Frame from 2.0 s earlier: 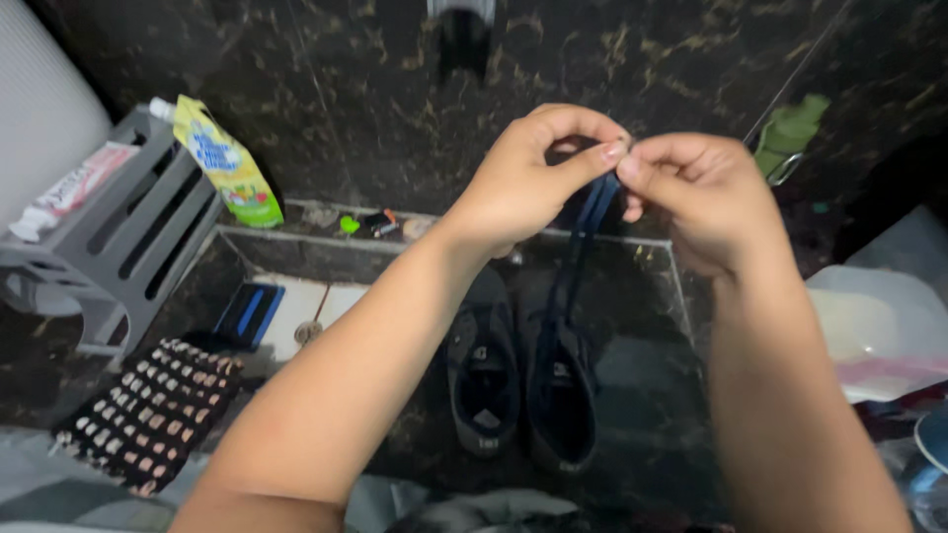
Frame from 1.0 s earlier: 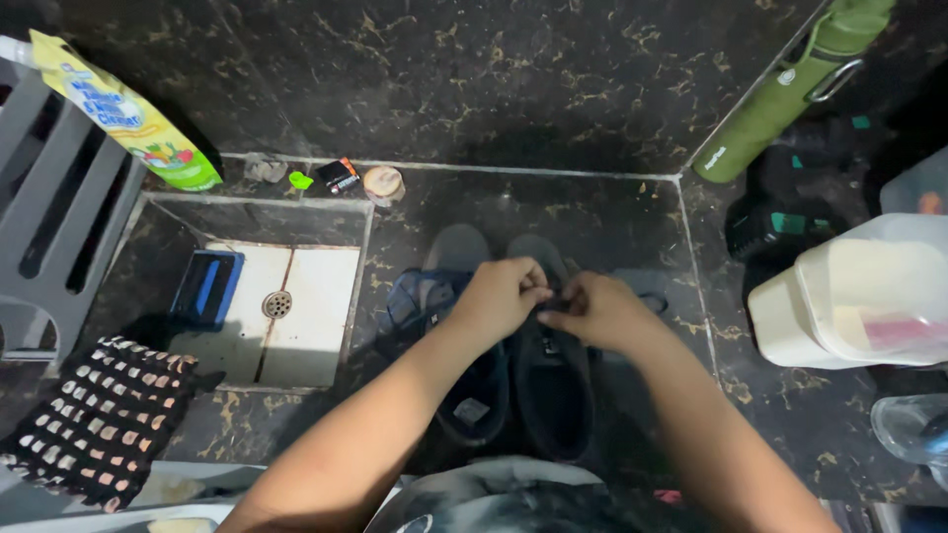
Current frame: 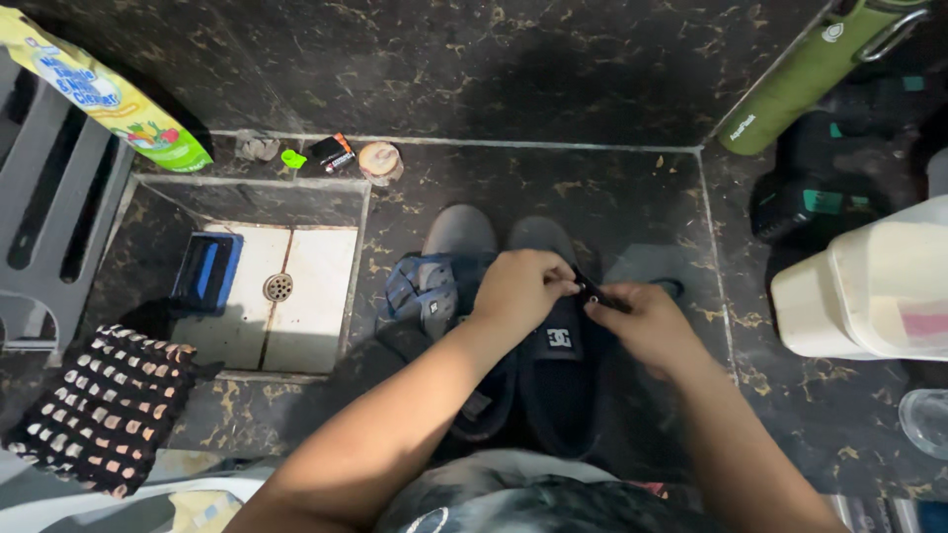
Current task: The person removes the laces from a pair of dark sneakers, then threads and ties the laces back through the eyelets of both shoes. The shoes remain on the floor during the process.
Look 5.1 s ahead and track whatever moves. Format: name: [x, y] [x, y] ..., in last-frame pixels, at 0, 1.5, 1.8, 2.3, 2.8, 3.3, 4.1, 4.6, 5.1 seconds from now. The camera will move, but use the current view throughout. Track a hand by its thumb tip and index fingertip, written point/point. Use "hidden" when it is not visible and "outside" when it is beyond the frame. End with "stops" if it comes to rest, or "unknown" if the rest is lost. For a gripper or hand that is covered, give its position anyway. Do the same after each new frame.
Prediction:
navy blue shoelace: [581, 284] [636, 299] [581, 282] [634, 304] [650, 292] [654, 290] [659, 293] [663, 289] [671, 290]
left hand: [575, 287]/[570, 276] [569, 290]/[569, 284] [564, 291]/[563, 285] [562, 291]/[564, 280] [553, 295]/[560, 286] [555, 288]/[553, 279] stops
right hand: [590, 310]/[588, 302] outside [587, 289]/[589, 266] [654, 308]/[646, 305] [590, 302]/[591, 286] [590, 292]/[590, 288] stops

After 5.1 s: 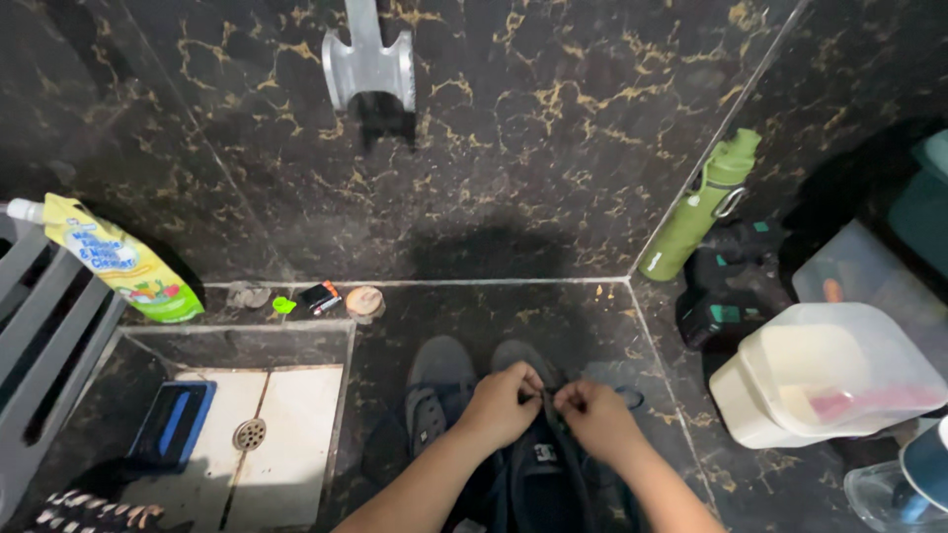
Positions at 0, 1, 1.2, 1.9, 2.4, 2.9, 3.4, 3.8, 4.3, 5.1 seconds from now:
navy blue shoelace: [628, 395] [628, 394] [624, 392] [628, 398] [628, 402] [618, 454] [610, 410] [627, 400] [642, 402] [624, 463]
left hand: [537, 401]/[535, 385] [537, 396]/[535, 383] [534, 397]/[534, 383] [535, 407]/[535, 389] [538, 397]/[535, 381] [524, 406]/[521, 377] [528, 429]/[516, 381] [542, 404]/[542, 398] [550, 404]/[548, 399] [546, 380]/[532, 371]
right hand: [560, 405]/[562, 404] [566, 400]/[565, 404] [563, 399]/[563, 403] [563, 407]/[562, 407] [564, 398]/[566, 402] [581, 416]/[587, 435] [619, 404]/[608, 413] [567, 415]/[564, 398] [571, 397]/[569, 391] [558, 385]/[558, 401]

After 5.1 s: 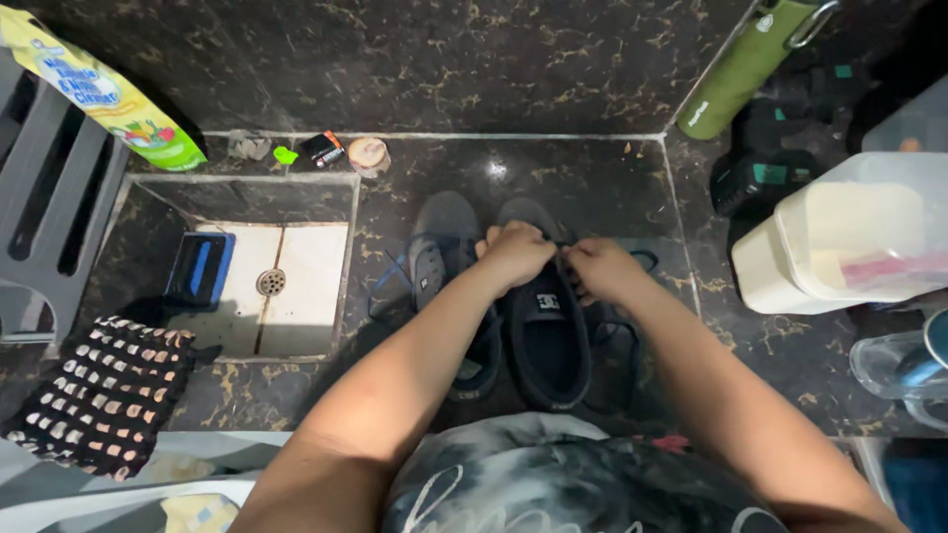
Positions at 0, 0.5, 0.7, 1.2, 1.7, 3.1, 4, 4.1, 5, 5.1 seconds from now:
dark sneaker: [545, 306] [550, 309] [551, 306] [544, 309] [544, 310] [540, 187] [547, 221] [550, 201] [539, 215] [537, 235]
navy blue shoelace: [622, 326] [646, 262] [649, 257] [654, 249] [652, 249] [634, 304] [634, 304] [634, 304] [600, 284] [598, 283]
left hand: [553, 245]/[541, 238] [553, 252]/[545, 252] [552, 255]/[546, 253] [545, 256]/[543, 252] [545, 258]/[542, 256] [543, 176]/[496, 104] [549, 203]/[499, 121] [552, 173]/[505, 89] [539, 175]/[508, 135] [535, 198]/[502, 165]
right hand: [565, 250]/[564, 266] [567, 256]/[566, 268] [569, 254]/[566, 266] [563, 254]/[560, 269] [563, 254]/[560, 269] [606, 176]/[595, 150] [610, 204]/[601, 172] [613, 175]/[603, 144] [580, 177]/[577, 159] [572, 194]/[572, 179]

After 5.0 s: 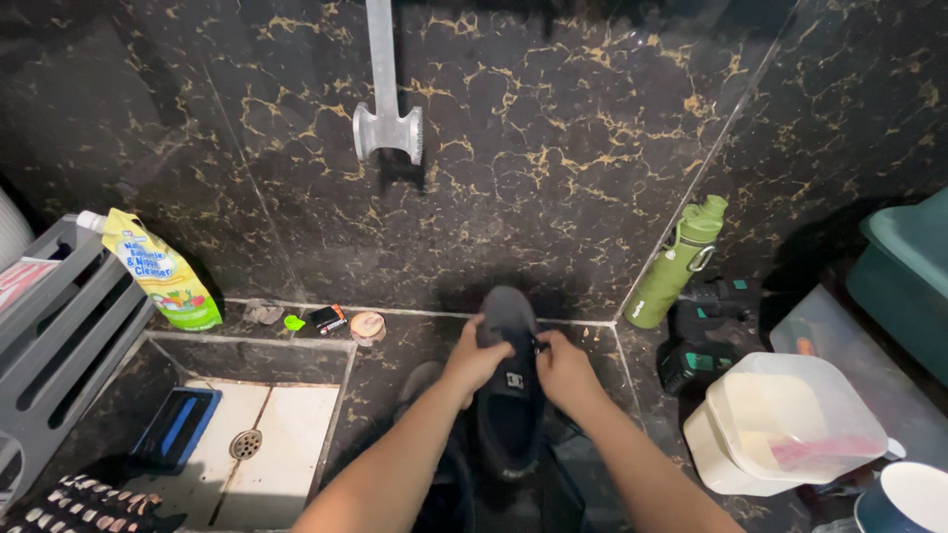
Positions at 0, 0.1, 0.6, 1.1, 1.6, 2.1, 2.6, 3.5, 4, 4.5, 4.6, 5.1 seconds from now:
dark sneaker: [511, 383] [509, 401] [517, 459] [512, 465] [522, 463] [518, 465] stops
navy blue shoelace: [560, 450] [560, 450] [560, 448] [560, 418] [584, 423] [567, 414] [553, 429] [645, 382] [498, 415] [569, 435] [569, 435] [492, 406]
left hand: [511, 350]/[485, 315] [507, 368]/[479, 337] [511, 429]/[485, 388] [512, 442]/[513, 405] [510, 444]/[503, 396] [498, 434]/[487, 412] [498, 435]/[482, 413] [491, 418]/[482, 410] [484, 422]/[480, 410] stops
right hand: [545, 352]/[542, 336] [539, 366]/[538, 352] [547, 428]/[541, 413] [569, 418]/[563, 419] [675, 399]/[650, 405] [545, 351]/[540, 354] [515, 374]/[534, 390] [685, 254]/[670, 263] [507, 424]/[516, 427] [485, 412]/[496, 413] [485, 410]/[493, 413] [498, 415]/[505, 414]

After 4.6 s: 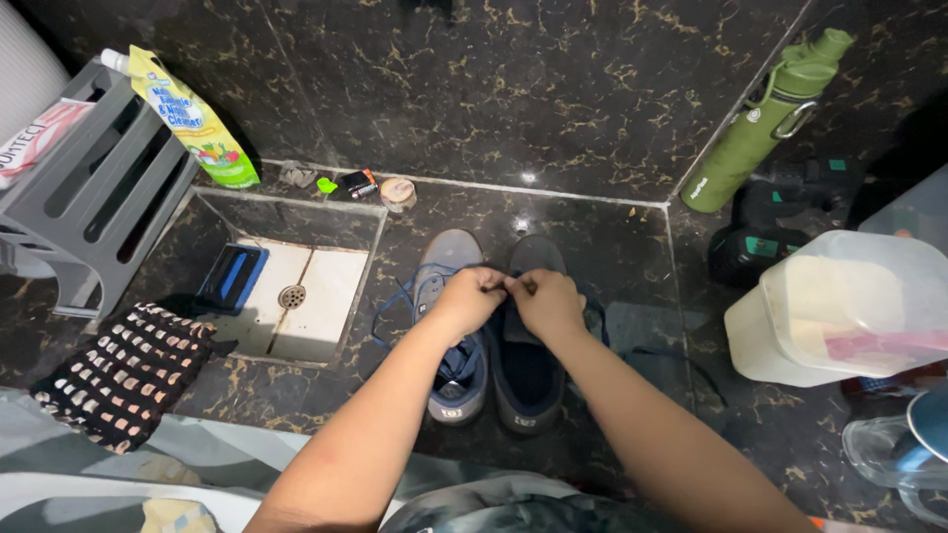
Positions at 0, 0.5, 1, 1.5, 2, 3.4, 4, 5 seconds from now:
navy blue shoelace: [592, 314] [516, 281] [511, 286] [511, 287] [439, 253] [556, 283] [549, 271] [462, 197]
left hand: [505, 295]/[512, 285] [501, 295]/[509, 283] [503, 295]/[509, 280] [504, 283]/[512, 284] [256, 172]/[265, 181] [433, 244]/[458, 251] [487, 237]/[495, 260] [436, 189]/[473, 191]
right hand: [507, 282]/[517, 287] [521, 290]/[530, 290] [521, 297]/[521, 293] [518, 292]/[520, 286] [579, 280]/[579, 276] [582, 277]/[576, 274] [574, 255]/[561, 252] [553, 291]/[576, 263]

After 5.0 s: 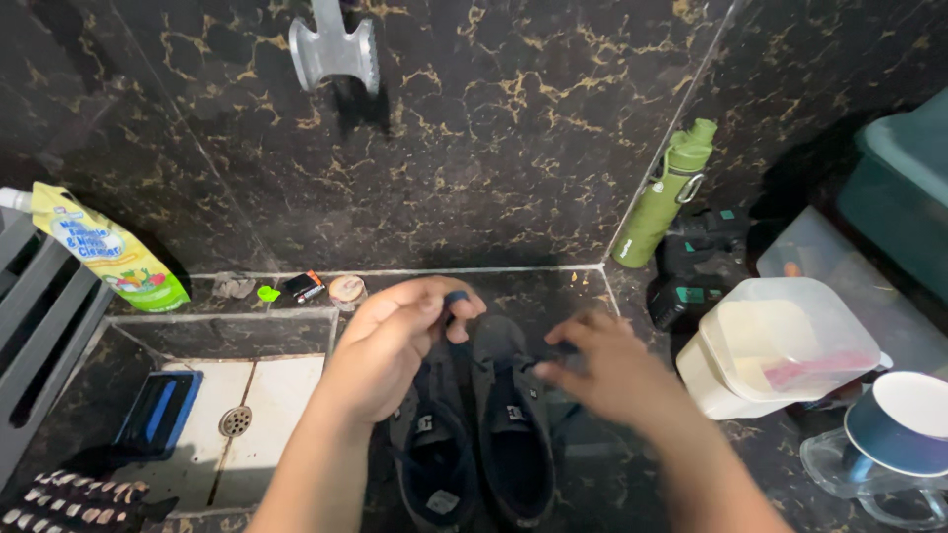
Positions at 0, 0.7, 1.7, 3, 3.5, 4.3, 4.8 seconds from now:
navy blue shoelace: [456, 306] [510, 338] [521, 358] [513, 349] [523, 364] [527, 368] [532, 373]
left hand: [430, 304]/[466, 300] [486, 333]/[502, 323] [499, 356]/[506, 341] [509, 328]/[510, 317] [518, 360]/[514, 358] [527, 373]/[524, 367] [524, 369]/[523, 370]
right hand: [541, 370]/[554, 338] [527, 397]/[542, 372] [539, 373]/[544, 372] [536, 374]/[538, 378] [539, 372]/[539, 374] [550, 375]/[535, 373] [548, 374]/[539, 372]

